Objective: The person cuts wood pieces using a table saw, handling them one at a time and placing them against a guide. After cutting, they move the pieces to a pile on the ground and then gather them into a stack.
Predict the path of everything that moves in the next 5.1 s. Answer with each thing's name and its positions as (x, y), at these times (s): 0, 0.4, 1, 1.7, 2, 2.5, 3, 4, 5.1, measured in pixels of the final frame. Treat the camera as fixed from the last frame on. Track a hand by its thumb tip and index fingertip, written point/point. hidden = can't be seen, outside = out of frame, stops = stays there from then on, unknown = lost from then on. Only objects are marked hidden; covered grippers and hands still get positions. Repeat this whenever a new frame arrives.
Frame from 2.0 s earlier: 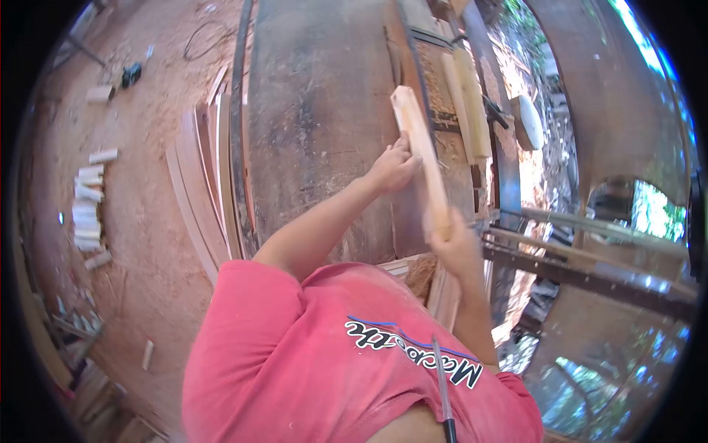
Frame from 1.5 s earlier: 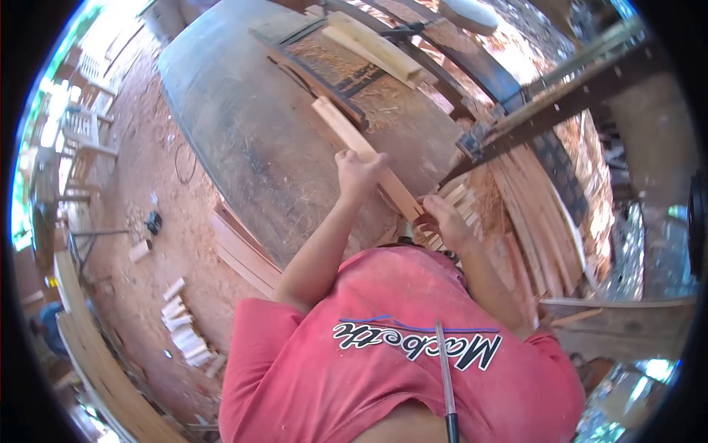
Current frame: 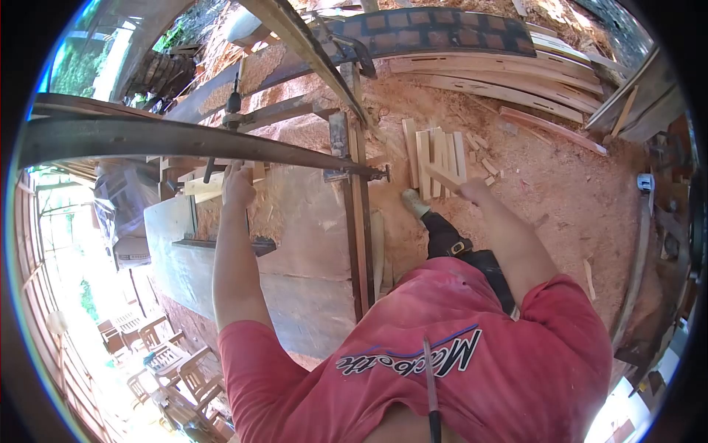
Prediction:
pale pinkish wood piece: (449, 183) (400, 160) hidden hidden hidden hidden hidden hidden hidden
yellow-brown wood piece: (221, 174) (233, 188) (318, 241) (313, 261) (307, 280) (288, 255) (274, 251) (261, 249) (235, 253)
left hand: (244, 182)/(249, 175) (261, 198)/(260, 192) (367, 280)/(365, 276) (288, 284)/(299, 274) (261, 301)/(278, 300) (275, 277)/(286, 269) (279, 262)/(293, 260) (269, 260)/(279, 255) (242, 278)/(251, 264)
right hand: (458, 193)/(463, 192) (430, 227)/(438, 216) (351, 245)/(355, 231) (343, 288)/(343, 275) (369, 292)/(346, 272) (332, 286)/(309, 262) (329, 277)/(299, 264) (314, 274)/(284, 262) (239, 293)/(226, 279)

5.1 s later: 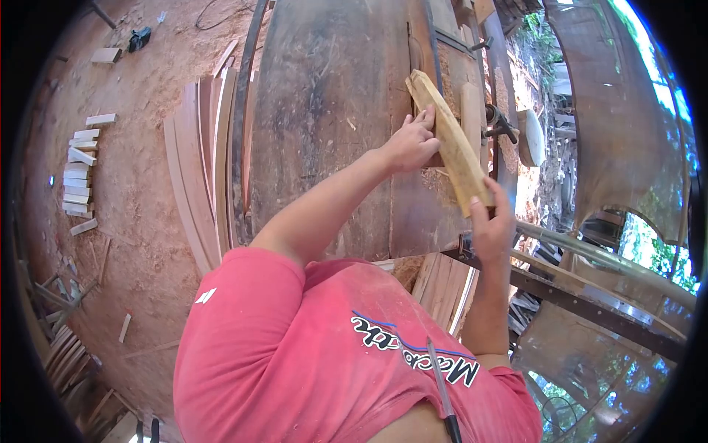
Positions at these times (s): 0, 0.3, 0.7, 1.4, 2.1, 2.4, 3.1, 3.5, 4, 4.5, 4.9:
yellow-brown wood piece: (455, 142) (469, 111) (476, 76) (477, 66) (420, 219) (419, 231) (456, 159) (426, 196) (422, 178) (423, 160) (424, 150)
left hand: (434, 143)/(429, 148) (447, 123)/(442, 130) (457, 104)/(454, 112) (460, 95)/(459, 103) (406, 212)/(404, 209) (423, 247)/(419, 243) (461, 144)/(461, 160) (429, 175)/(419, 178) (423, 186)/(410, 184) (422, 182)/(410, 180) (423, 170)/(413, 169)
right hand: (477, 200)/(486, 179) (528, 137)/(528, 128) (544, 62)/(540, 66) (537, 38)/(535, 42) (414, 292)/(423, 277) (423, 297)/(431, 280) (413, 261)/(437, 236) (409, 270)/(422, 266) (406, 251)/(425, 231) (408, 238)/(425, 214) (410, 228)/(427, 203)

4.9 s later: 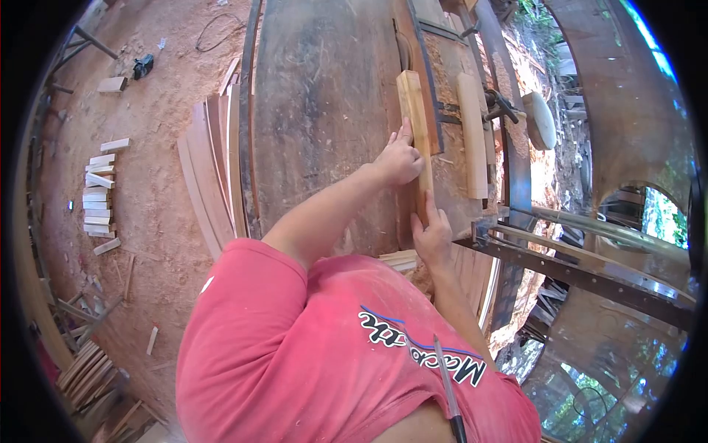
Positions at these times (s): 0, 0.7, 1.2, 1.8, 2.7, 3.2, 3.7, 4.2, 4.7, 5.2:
yellow-brown wood piece: (420, 138) (420, 136) (443, 132) (465, 80) (464, 41) (429, 162) (440, 265) (402, 313) (430, 262) hidden
cream wood piece: (473, 134) (473, 134) (473, 134) (473, 134) (473, 134) (473, 134) (473, 134) (473, 134) (464, 140) (462, 218)
left hand: (422, 159)/(414, 160) (421, 156)/(414, 155) (430, 142)/(425, 147) (445, 100)/(442, 108) (446, 73)/(448, 78) (422, 175)/(424, 179) (430, 272)/(424, 265) (483, 171)/(457, 160) (480, 176)/(459, 160) (451, 260)/(434, 254)
right hand: (415, 217)/(429, 191) (416, 213)/(430, 186) (458, 197)/(469, 175) (514, 67)/(515, 68) outside/(496, 1) (435, 235)/(457, 209) (425, 325)/(432, 312) (402, 311)/(398, 315) (412, 287)/(405, 293) (424, 259)/(446, 242)

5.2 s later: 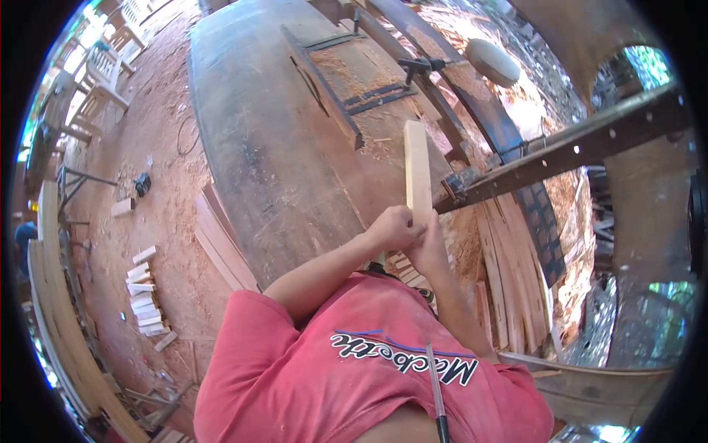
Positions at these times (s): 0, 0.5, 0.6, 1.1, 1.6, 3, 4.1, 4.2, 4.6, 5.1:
cream wood piece: (418, 181) (351, 175) (352, 166) (351, 150) (345, 140) (346, 118) (319, 43) (319, 42) (349, 112) (414, 110)
left hand: (422, 225)/(406, 227) (362, 184)/(350, 181) (361, 171)/(352, 170) (352, 158)/(351, 167) (347, 149)/(349, 155) (331, 128)/(339, 134) (316, 79)/(331, 81) (316, 79)/(331, 81) (345, 134)/(344, 133) (400, 161)/(386, 147)
right hand: (400, 237)/(417, 211) (363, 241)/(367, 208) (371, 222)/(382, 185) (376, 218)/(375, 183) (369, 206)/(368, 173) (363, 150)/(366, 128) outside outside (358, 132)/(369, 111) (437, 197)/(449, 176)

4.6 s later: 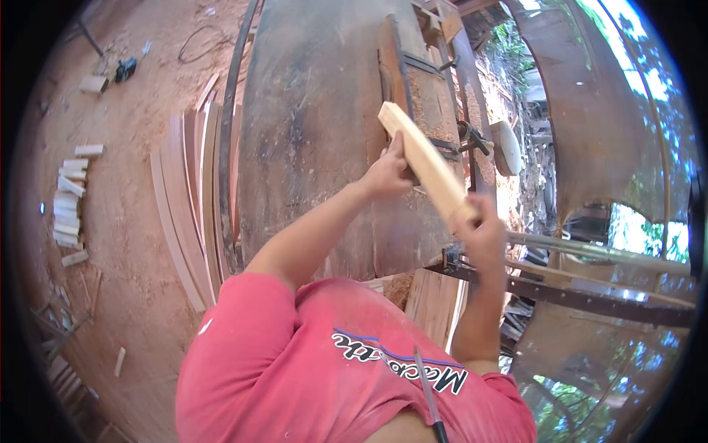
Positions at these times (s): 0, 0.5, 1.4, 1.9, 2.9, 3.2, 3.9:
cream wood piece: (428, 164) (481, 206) (388, 192) (391, 180) (390, 170) (404, 170) (447, 115)
left hand: (408, 177)/(402, 172) (470, 254)/(466, 236) (401, 205)/(389, 208) (399, 189)/(390, 193) (398, 177)/(387, 180) (403, 172)/(394, 174) (421, 130)/(420, 137)
right hand: (458, 213)/(471, 199) (465, 280)/(476, 266) (395, 272)/(409, 241) (395, 254)/(407, 225) (395, 244)/(408, 212) (419, 238)/(428, 213) (502, 111)/(499, 113)

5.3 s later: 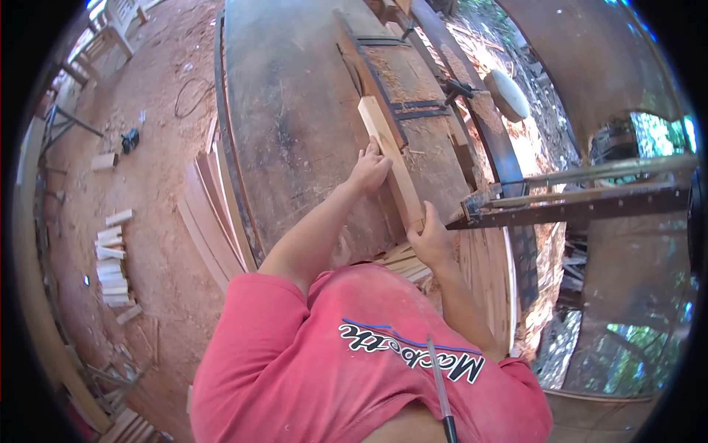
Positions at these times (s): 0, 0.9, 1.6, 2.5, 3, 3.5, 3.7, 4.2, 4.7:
cream wood piece: (394, 163) (398, 230) (339, 212) (398, 245) (398, 245) hidden hidden hidden hidden
left hand: (388, 160)/(387, 162) (382, 195)/(382, 194) (323, 304)/(327, 301) (312, 352)/(307, 350) (307, 403)/(307, 403) (313, 431)/(319, 430) (313, 425)/(316, 423) (249, 423)/(250, 419) (240, 435)/(246, 432)
right hand: (415, 226)/(430, 201) (418, 311)/(437, 296) (415, 303)/(428, 290) (446, 322)/(442, 326) (360, 328)/(360, 323) (394, 346)/(393, 344) (337, 366)/(345, 364) outside (193, 343)/(199, 340)

